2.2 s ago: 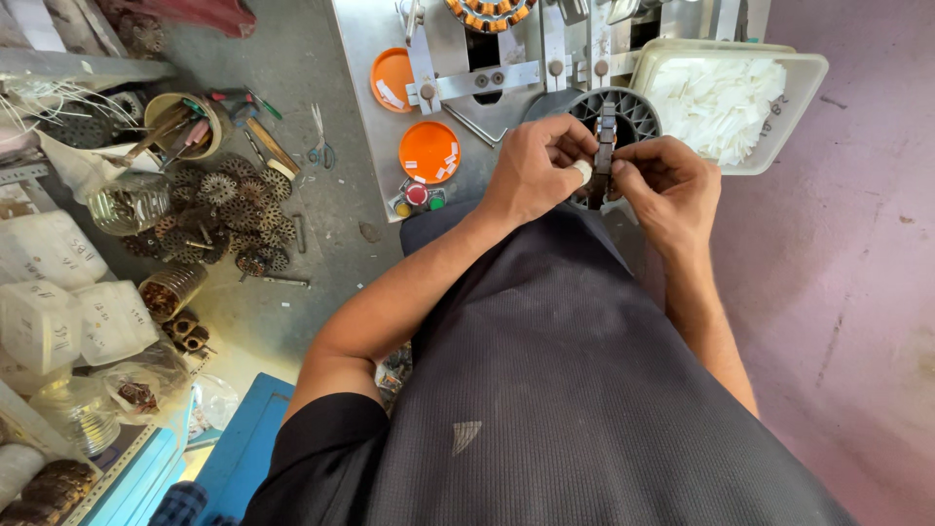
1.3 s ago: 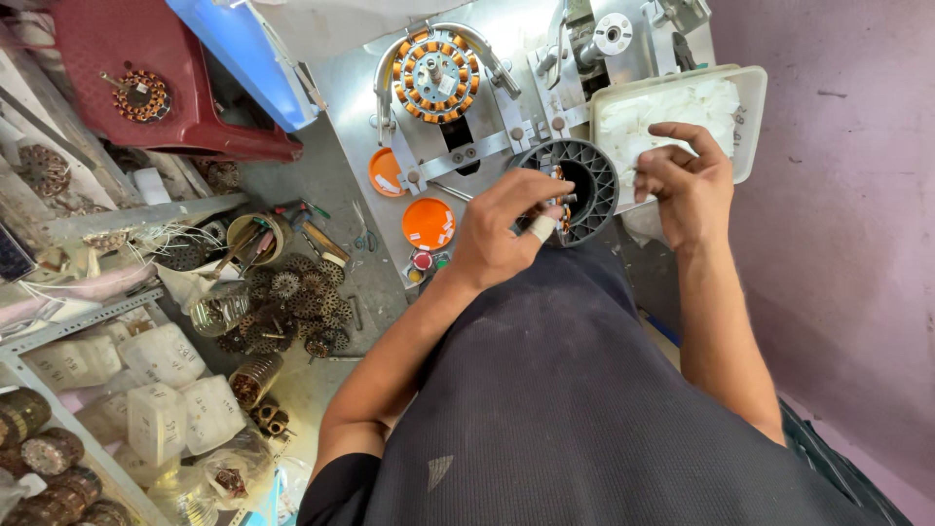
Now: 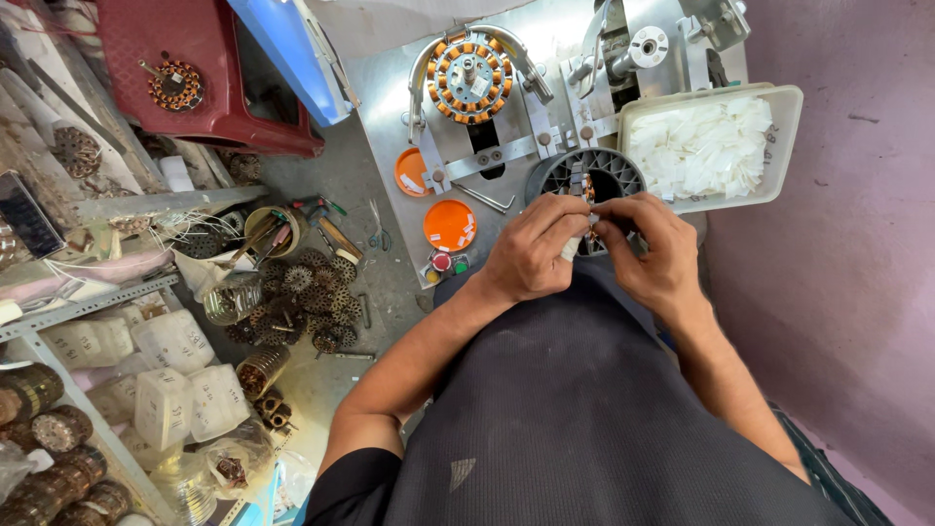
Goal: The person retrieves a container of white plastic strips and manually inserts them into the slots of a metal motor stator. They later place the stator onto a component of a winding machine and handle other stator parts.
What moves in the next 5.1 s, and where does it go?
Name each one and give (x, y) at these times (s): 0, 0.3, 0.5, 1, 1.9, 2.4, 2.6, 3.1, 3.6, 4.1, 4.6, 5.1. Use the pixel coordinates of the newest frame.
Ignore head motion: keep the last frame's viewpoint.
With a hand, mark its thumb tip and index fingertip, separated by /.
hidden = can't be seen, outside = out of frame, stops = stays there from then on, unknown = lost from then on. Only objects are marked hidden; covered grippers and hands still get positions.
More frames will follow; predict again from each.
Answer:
metal stator with copper windings: (580, 193) (580, 208) (583, 209) (579, 217) (577, 210) (578, 208) (579, 206) (581, 204) (574, 210) (575, 209) (570, 210) (573, 189)
white plastic strip: (593, 218) (594, 188) (592, 179) (589, 199) (587, 218) hidden hidden hidden hidden hidden hidden hidden
white plastic strip: hidden hidden hidden hidden hidden hidden hidden hidden hidden (700, 149) (665, 183) (608, 229)
left hand: (572, 234)/(584, 222) (603, 256)/(580, 151) (604, 262)/(592, 161) (592, 248)/(593, 182) (562, 222)/(565, 208) (565, 219)/(568, 208) (567, 217)/(570, 205) (570, 214)/(574, 204) (564, 208)/(573, 182) (561, 224)/(581, 190) (560, 222)/(576, 189) (590, 233)/(591, 223)
right hand: (602, 220)/(604, 205) (603, 195)/(609, 177) (600, 192)/(603, 179) (595, 217)/(596, 204) (596, 214)/(598, 210) (593, 214)/(592, 205) (593, 212)/(593, 203) (657, 175)/(654, 166) (672, 160)/(677, 144) (696, 152)/(705, 146) (678, 184)/(676, 171) (617, 229)/(621, 227)

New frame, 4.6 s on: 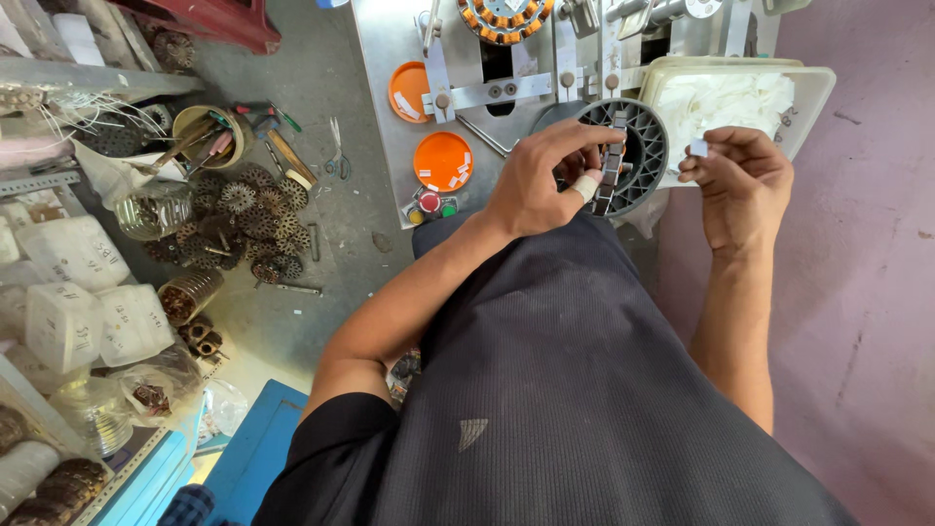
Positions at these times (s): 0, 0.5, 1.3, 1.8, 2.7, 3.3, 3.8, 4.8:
metal stator with copper windings: (611, 161) (625, 137) (625, 137) (615, 170) (616, 158) stops
white plastic strip: (698, 148) (655, 188) (634, 191) (634, 144) (621, 162) hidden hidden hidden
left hand: (593, 174)/(622, 138) (638, 190)/(644, 179) (623, 195)/(628, 189) (617, 227)/(634, 100) (606, 186)/(603, 135) (591, 169)/(598, 156) (596, 169)/(593, 164) (595, 171)/(601, 159)
right hand: (712, 151)/(714, 136) (659, 190)/(664, 188) (634, 195)/(646, 183) (644, 150)/(650, 135) (632, 177)/(643, 151) (618, 165)/(624, 158) (620, 167)/(623, 159) (636, 174)/(627, 160)

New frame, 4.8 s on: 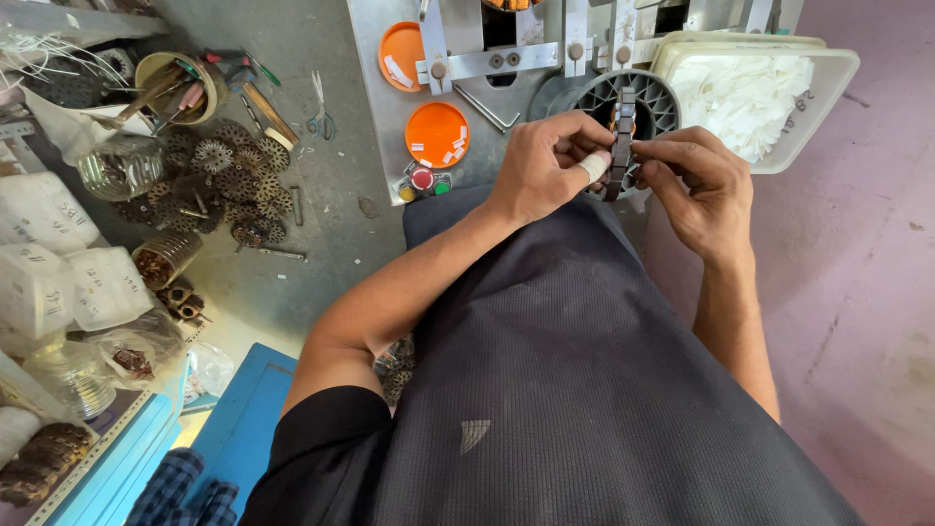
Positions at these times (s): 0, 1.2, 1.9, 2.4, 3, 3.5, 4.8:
metal stator with copper windings: (621, 143) (644, 148) (639, 143) (641, 110) (647, 108) (647, 108) (630, 148)
white plastic strip: hidden hidden hidden (740, 105) (667, 158) (658, 168) (635, 135)
left hand: (603, 156)/(610, 143) (621, 136)/(627, 122) (629, 155)/(640, 141) (649, 155)/(657, 136) (657, 160)/(661, 144) (645, 181)/(655, 165) (616, 194)/(641, 99)
right hand: (647, 161)/(639, 146) (750, 113)/(761, 95) (686, 108)/(707, 102) (736, 108)/(747, 94) (672, 162)/(680, 157) (659, 172)/(665, 168) (643, 148)/(648, 132)

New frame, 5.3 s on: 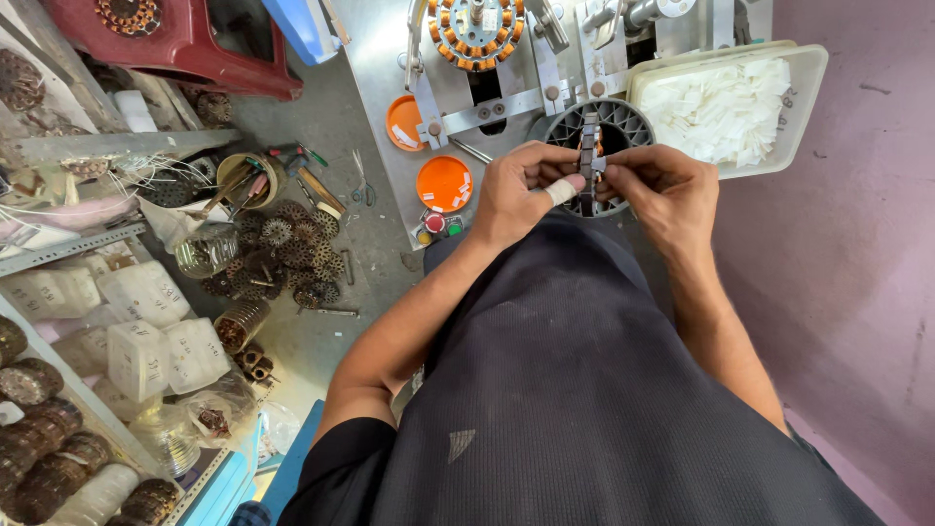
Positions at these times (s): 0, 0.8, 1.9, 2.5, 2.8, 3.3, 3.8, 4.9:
metal stator with copper windings: (589, 164) (587, 165) (593, 165) (618, 175) (611, 177) (611, 177) (611, 177) (587, 155)
white plastic strip: hidden hidden hidden (705, 120) (696, 134) (638, 155) (606, 159) (591, 157)
left hand: (579, 184)/(580, 158) (572, 172)/(575, 165) (552, 167)/(556, 150) (615, 156)/(623, 139) (659, 164)/(675, 138) (626, 168)/(630, 152) (594, 176)/(602, 159) (578, 202)/(583, 120)
right hand: (612, 167)/(612, 158) (599, 170)/(602, 161) (680, 116)/(683, 119) (698, 118)/(706, 115) (693, 137)/(701, 134) (643, 164)/(647, 155) (616, 169)/(623, 141) (600, 166)/(604, 151)

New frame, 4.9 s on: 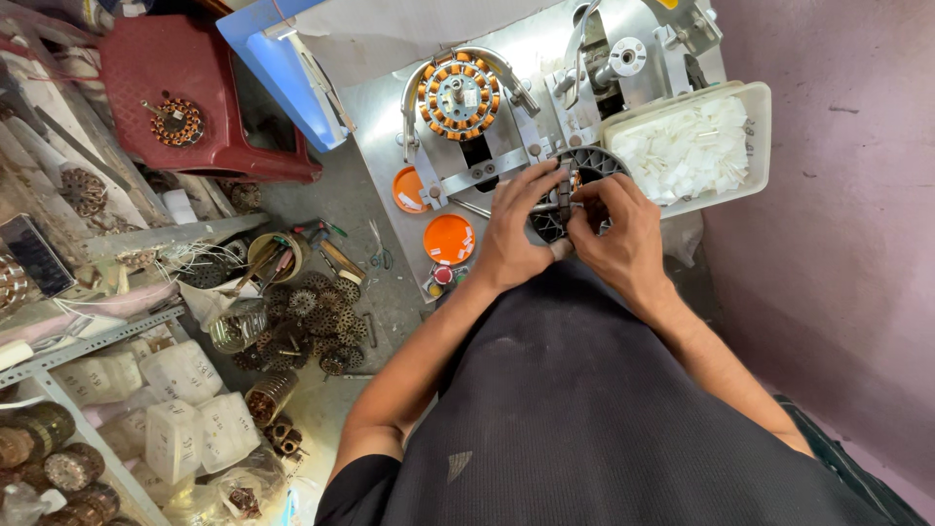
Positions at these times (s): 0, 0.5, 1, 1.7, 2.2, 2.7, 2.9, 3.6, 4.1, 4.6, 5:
metal stator with copper windings: (565, 200) (567, 200) (561, 197) (543, 203) (553, 203) (586, 207) stops
white plastic strip: hidden hidden hidden hidden hidden hidden (666, 143) (618, 189) (596, 190) (586, 188) (571, 208)
left hand: (567, 242)/(559, 171) (559, 221)/(557, 204) (555, 214)/(558, 202) (560, 213)/(562, 200) (553, 200)/(556, 199) (547, 199)/(543, 197) (548, 202)/(545, 201) (593, 211)/(613, 197) (586, 204)/(583, 189) (574, 198)/(576, 189) (562, 215)/(563, 209)
right hand: (580, 208)/(581, 195) (588, 207)/(588, 200) (581, 206)/(579, 196) (587, 201)/(587, 193) (595, 183)/(598, 179) (650, 146)/(653, 139) (668, 145)/(668, 142) (628, 190)/(623, 187) (601, 192)/(602, 184) (595, 196)/(594, 182) (582, 212)/(583, 201)

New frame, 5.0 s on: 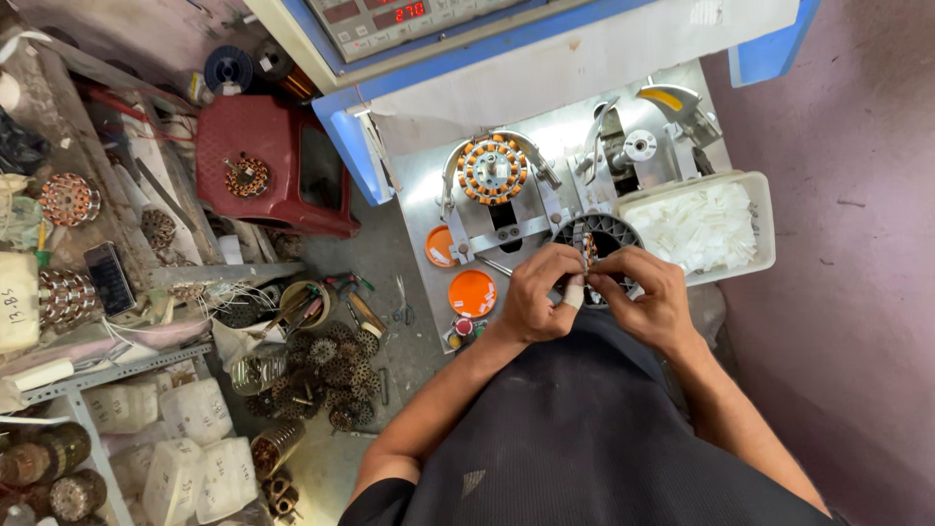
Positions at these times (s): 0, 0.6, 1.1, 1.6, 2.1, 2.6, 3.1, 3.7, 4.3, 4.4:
metal stator with copper windings: (584, 251) (584, 267) (575, 269) (577, 263) (575, 263) (575, 264) (576, 262) (573, 241) stops
white plastic strip: (586, 273) (591, 249) (584, 254) (590, 267) hidden hidden hidden hidden hidden hidden
white plastic strip: hidden hidden hidden hidden hidden hidden hidden (654, 242) (612, 276) (611, 274)
left hand: (577, 278)/(578, 272) (602, 312)/(584, 226) (599, 309)/(584, 235) (577, 281)/(575, 266) (569, 273)/(576, 265) (574, 274)/(573, 265) (572, 285)/(566, 269) (594, 283)/(599, 263) stops
right hand: (595, 277)/(597, 267) (598, 253)/(600, 238) (594, 265)/(592, 253) (602, 268)/(600, 260) (594, 264)/(594, 258) (596, 265)/(596, 261) (661, 232)/(667, 212) (665, 247)/(668, 235) (623, 282)/(624, 271) (620, 281)/(623, 272)

